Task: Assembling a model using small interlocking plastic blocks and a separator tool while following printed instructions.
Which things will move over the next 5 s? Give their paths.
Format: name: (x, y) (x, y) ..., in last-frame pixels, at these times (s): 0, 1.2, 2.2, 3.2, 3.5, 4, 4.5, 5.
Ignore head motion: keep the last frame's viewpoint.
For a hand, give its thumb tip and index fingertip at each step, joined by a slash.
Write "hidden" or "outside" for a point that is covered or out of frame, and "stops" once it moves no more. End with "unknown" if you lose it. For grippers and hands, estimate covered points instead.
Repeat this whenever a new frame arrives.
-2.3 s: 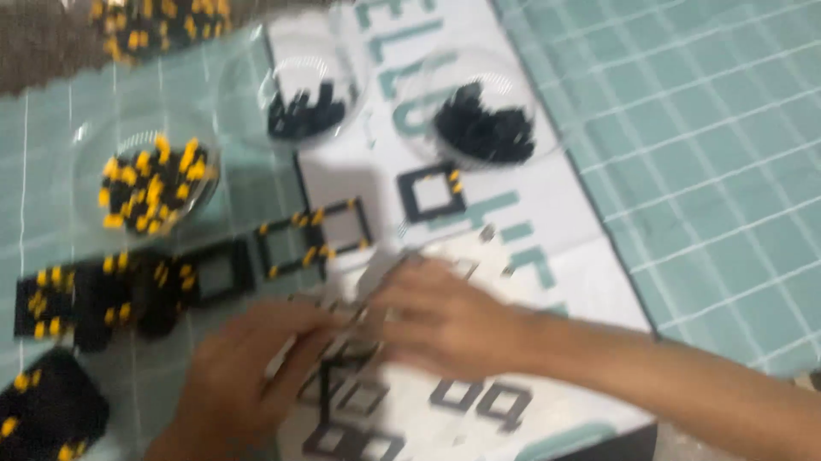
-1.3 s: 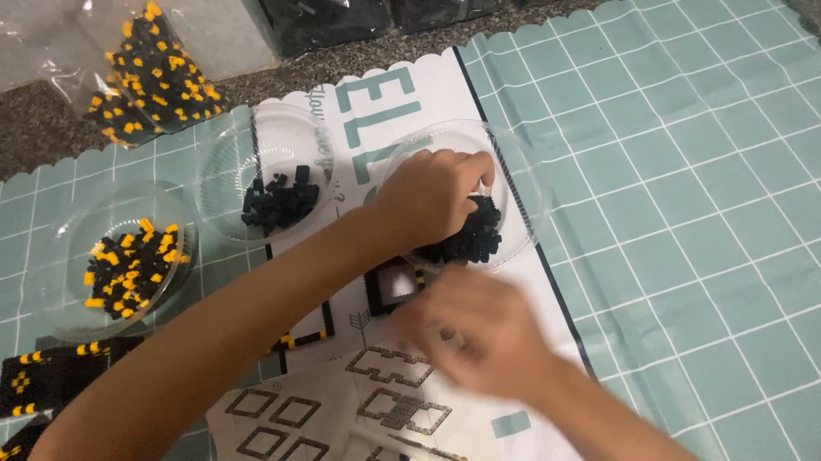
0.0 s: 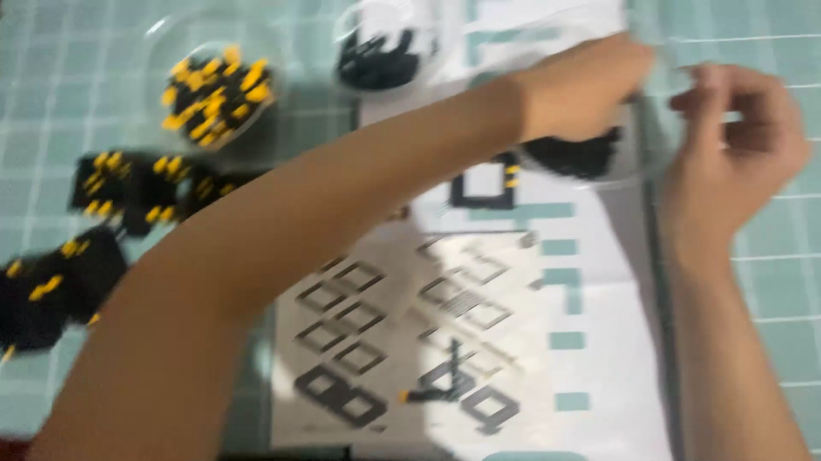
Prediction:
L-shaped black block strip with yellow tip: (450, 384) (450, 384) (450, 384) (393, 362) (332, 340) (339, 346) (337, 327) (370, 314)
small black block: hidden hidden hidden hidden hidden hidden (273, 296) (296, 314)
left hand: (618, 108)/(633, 96) (614, 136)/(638, 94) (297, 293)/(287, 262) (315, 355)/(314, 359) (265, 393)/(265, 384) (281, 309)/(291, 304) (271, 305)/(284, 281) (305, 327)/(309, 329)
right hand: (715, 68)/(698, 81) (720, 79)/(702, 89) (483, 374)/(476, 358) (362, 431)/(372, 343) (341, 381)/(324, 344) (333, 352)/(324, 326) (347, 335)/(340, 315) (360, 327)/(335, 286)

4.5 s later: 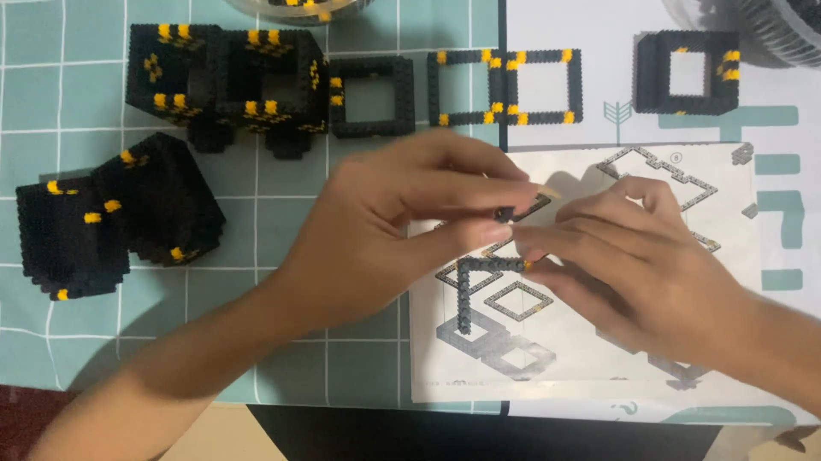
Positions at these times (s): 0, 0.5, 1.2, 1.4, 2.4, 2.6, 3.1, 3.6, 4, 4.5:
L-shaped black block strip with yellow tip: (471, 271) (528, 254) (463, 258) (464, 256) (465, 256) (466, 254) (466, 248) (513, 204) (513, 208) (521, 206)
small black block: (504, 214) (515, 243) (526, 276) (525, 276) (518, 274) (517, 273) (518, 273) hidden hidden hidden
left hand: (500, 226)/(527, 190) (518, 263)/(535, 264) (518, 314)/(529, 297) (541, 327)/(535, 282) (532, 305)/(522, 330) (531, 298)/(525, 328) (560, 336)/(529, 333) (489, 248)/(522, 249) (515, 249)/(518, 261) (527, 256)/(518, 261)
right hand: (533, 276)/(524, 251) (541, 267)/(518, 212) (544, 270)/(530, 196) (544, 269)/(531, 200) (545, 264)/(531, 209) (545, 265)/(530, 211) (543, 265)/(527, 210) (540, 271)/(533, 217) stops

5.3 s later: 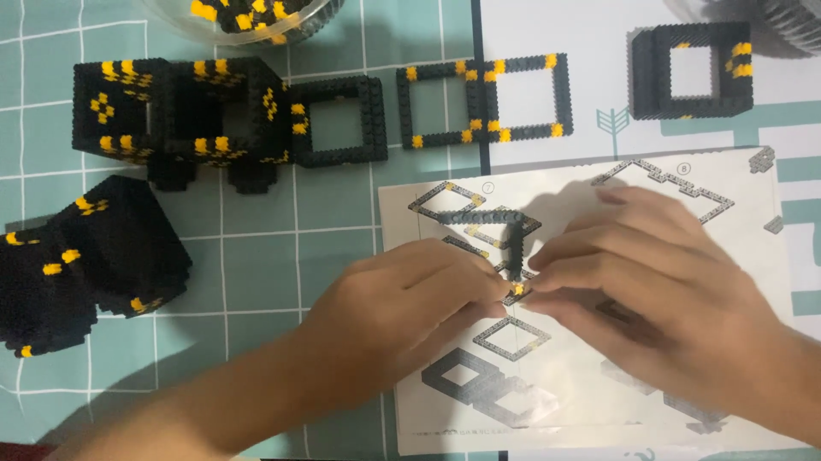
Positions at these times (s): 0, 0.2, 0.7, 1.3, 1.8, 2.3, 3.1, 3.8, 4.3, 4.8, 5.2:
small white plastic mallet tool: hidden hidden hidden hidden hidden hidden (595, 250) (691, 294) (612, 319) (604, 311) (601, 311)
L-shaped black block strip with yellow tip: (508, 227) (509, 226) (508, 226) (510, 229) (510, 229) (510, 229) (512, 255) (485, 305) (488, 310) (482, 299) (483, 295)
small black block: hidden hidden hidden (499, 292) hidden hidden (499, 305) (485, 347) (487, 342) (492, 332) (493, 331)
left hand: (495, 305)/(492, 306) (502, 303)/(495, 289) (501, 303)/(489, 289) (505, 296)/(494, 287) (505, 306)/(491, 308) (509, 302)/(478, 311) (475, 265)/(510, 268) (467, 284)/(501, 277) (452, 274)/(496, 285) (463, 272)/(492, 275) (453, 267)/(488, 279)
right hand: (540, 307)/(539, 286) (562, 292)/(541, 282) (567, 298)/(539, 277) (562, 309)/(541, 287) (559, 309)/(540, 288) (553, 307)/(542, 291) (644, 278)/(598, 260) (748, 352)/(730, 324) (701, 384)/(662, 350) (693, 374)/(653, 342) (677, 384)/(650, 339)

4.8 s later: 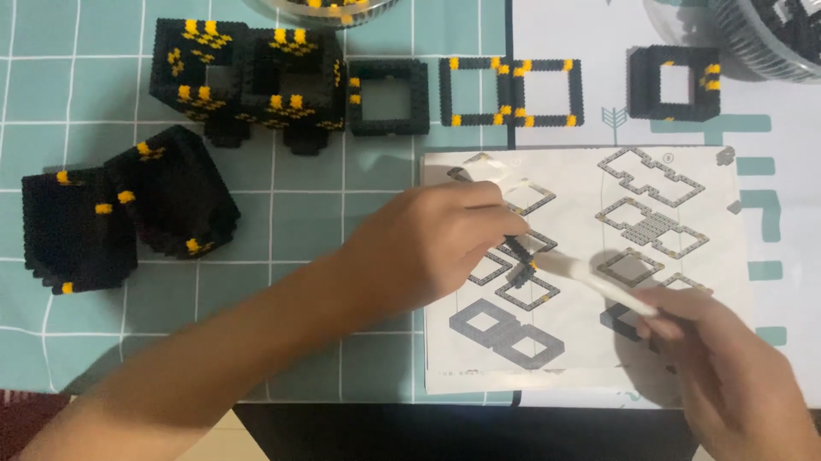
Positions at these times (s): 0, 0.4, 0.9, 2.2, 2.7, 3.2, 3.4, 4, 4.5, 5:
small white plastic mallet tool: (598, 282) (593, 285) (592, 287) (605, 250) (581, 242) (563, 277) (579, 274) (625, 266) (637, 105) (632, 121)
L-shaped black block strip with yellow tip: (517, 247) (517, 245) (517, 245) (499, 226) (495, 229) (512, 222) (517, 227) (531, 226) stops
small black block: (521, 278) (521, 277) (519, 276) hidden hidden (565, 218) (570, 220) (583, 215) stops
left hand: (500, 225)/(524, 229) (491, 223)/(520, 233) (498, 224)/(519, 226) (488, 209)/(505, 207) (479, 211)/(483, 202) (480, 215)/(482, 202) (485, 220)/(485, 201) (490, 190)/(486, 185) (487, 184)/(488, 181) (486, 176)/(490, 177)
right hand: (670, 329)/(638, 306) (656, 342)/(633, 307) (665, 321)/(635, 297) (666, 292)/(640, 271) (641, 284)/(618, 264) (629, 318)/(602, 284) (639, 320)/(614, 288) (680, 316)/(656, 282) (717, 117)/(702, 103) (691, 123)/(681, 117)

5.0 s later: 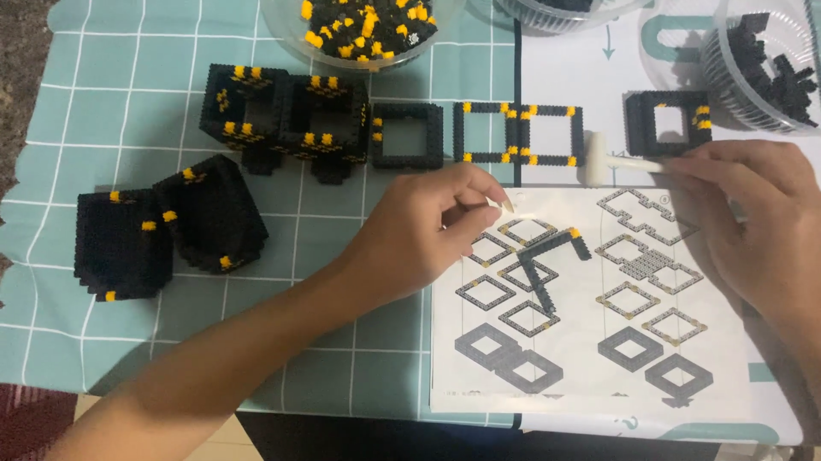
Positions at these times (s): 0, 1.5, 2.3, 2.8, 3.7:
L-shaped black block strip with yellow tip: (534, 255) (553, 264) (667, 188) (622, 193) (522, 182)
small black block: (581, 248) (602, 278) (737, 187) (679, 190) (565, 206)
left hand: (494, 212)/(498, 212) (534, 275)/(552, 237) (674, 194)/(673, 182) (628, 190)/(623, 167) (524, 178)/(546, 173)
right hand: (685, 169)/(675, 163) (609, 297)/(600, 243) outside outside/(805, 39) (701, 214)/(664, 224)

